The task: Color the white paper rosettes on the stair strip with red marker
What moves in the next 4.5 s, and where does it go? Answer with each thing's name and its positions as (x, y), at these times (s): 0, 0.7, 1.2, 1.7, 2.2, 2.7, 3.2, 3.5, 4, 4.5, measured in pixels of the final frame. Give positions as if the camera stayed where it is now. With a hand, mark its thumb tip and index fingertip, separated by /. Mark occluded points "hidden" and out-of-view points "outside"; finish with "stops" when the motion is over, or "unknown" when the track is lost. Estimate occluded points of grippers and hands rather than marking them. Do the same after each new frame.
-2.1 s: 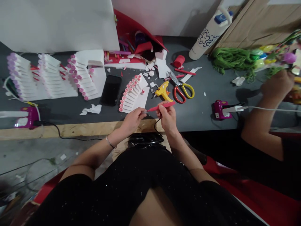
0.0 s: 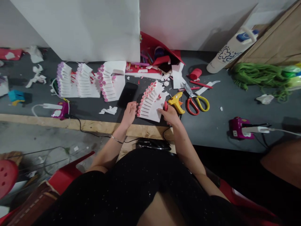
red marker: (166, 106) (182, 110) (186, 113) (188, 113) (161, 102) (167, 103) (144, 87) (142, 88) (140, 86) (143, 95)
white stair strip with red rosettes: (151, 102) (168, 104) (172, 106) (172, 106) (145, 97) (150, 97) (132, 88) (130, 88) (128, 86) (127, 83)
black smartphone: (127, 95) (132, 96) (141, 95) (154, 93) (167, 92) stops
right hand: (157, 110)/(160, 110) (171, 112)/(176, 113) (175, 114)/(179, 115) (175, 115)/(179, 116) (151, 104)/(156, 105) (155, 104)/(162, 107) (139, 92)/(143, 92) (138, 91)/(141, 93) (138, 91)/(137, 92) (140, 99)/(140, 99)

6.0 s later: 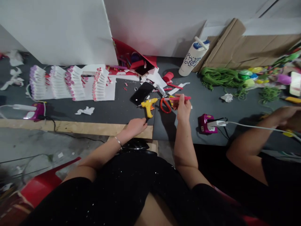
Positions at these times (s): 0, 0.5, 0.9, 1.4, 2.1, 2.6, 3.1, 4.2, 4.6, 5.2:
red marker: (180, 99) (169, 98) (164, 100) (162, 100) (159, 99) (159, 99) (159, 99) (167, 103) (166, 103) (163, 100)
black smartphone: (142, 94) (144, 90) (144, 89) (136, 88) (171, 78) (169, 65) stops
white paper piece: hidden hidden hidden hidden hidden hidden hidden (159, 78) (161, 78) (154, 71)
left hand: (146, 124)/(144, 126) (140, 100)/(136, 91) (140, 101)/(137, 87) (134, 91)/(135, 91) (133, 99)/(134, 106) (128, 99)/(130, 100) (104, 76)/(106, 78) (152, 79)/(154, 83) (151, 82)/(154, 82) (142, 74)/(145, 72)
right hand: (183, 93)/(174, 97) (166, 103)/(163, 99) (162, 106)/(161, 98) (158, 99)/(156, 98) (168, 79)/(169, 77) (166, 63)/(167, 62) (151, 80)/(149, 79) (169, 108)/(170, 106) (168, 107)/(168, 107) (168, 102)/(169, 103)

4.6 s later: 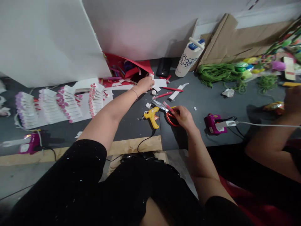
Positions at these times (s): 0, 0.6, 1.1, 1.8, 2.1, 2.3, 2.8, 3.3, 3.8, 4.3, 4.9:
red marker: (170, 109) (166, 106) (169, 95) stops
red and yellow scissors: (170, 115) (170, 115) (171, 113) (181, 112) (184, 115) (188, 119) stops
yellow hot glue gun: (151, 116) (151, 116) (151, 116) (151, 116) (151, 116) (152, 115) (169, 94) (184, 84) (173, 114) (109, 125) (56, 139)
white paper piece: (159, 83) (152, 77) (132, 101) (146, 126) (123, 119) (131, 129) (152, 140) (142, 141) (154, 164) (55, 170) hidden
left hand: (150, 89)/(152, 88) (140, 82)/(142, 81) (125, 104)/(125, 103) (136, 127)/(140, 125) (112, 123)/(116, 121) (128, 128)/(122, 129) (148, 142)/(148, 141) (137, 139)/(138, 143) (152, 166)/(150, 168) (46, 180)/(50, 164) (33, 140)/(34, 139)
right hand: (172, 112)/(173, 112) (172, 107)/(172, 109) (170, 106)/(171, 102) (181, 117)/(183, 113) (181, 120)/(181, 118) (151, 126)/(153, 120) (168, 108)/(173, 102) (182, 101)/(187, 94) (173, 122)/(177, 121) (118, 137)/(113, 130) (66, 143)/(66, 137)

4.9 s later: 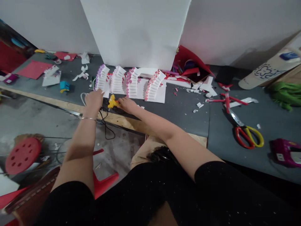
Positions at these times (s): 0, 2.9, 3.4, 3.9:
large white foam board: (135, 35) hidden hidden outside

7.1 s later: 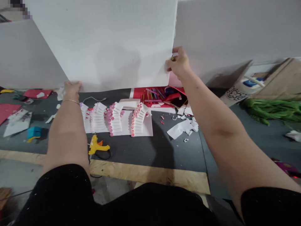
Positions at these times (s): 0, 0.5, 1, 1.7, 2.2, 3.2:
large white foam board: (108, 43) (88, 53) (88, 57) (88, 52) (99, 54) (99, 54)
red paper sheet: (175, 82) (175, 82) (174, 93) (171, 92) (169, 87) (172, 90)
left hand: (80, 85)/(72, 82) (84, 83)/(70, 78) (113, 83)/(99, 69) (106, 79)/(98, 65) (162, 112)/(163, 112) (162, 109)/(163, 108)
right hand: (165, 62)/(166, 54) (139, 71)/(139, 67) (144, 89)/(143, 79) (168, 100)/(167, 90) (172, 92)/(170, 87) (176, 110)/(171, 106)

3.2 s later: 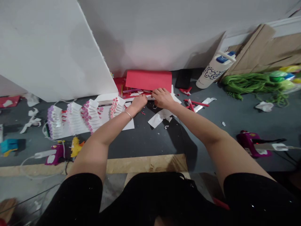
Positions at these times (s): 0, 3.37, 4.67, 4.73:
red and yellow scissors: (219, 137) (219, 137) (223, 154) (221, 158)
large white foam board: (52, 50) (134, 31) (196, 61) (195, 62)
left hand: (142, 101)/(144, 100) (111, 149)/(107, 139) (144, 111)/(140, 110) (144, 111)/(141, 110)
right hand: (155, 101)/(151, 97) (230, 115)/(229, 114) (219, 161)/(216, 147) (215, 165)/(213, 150)

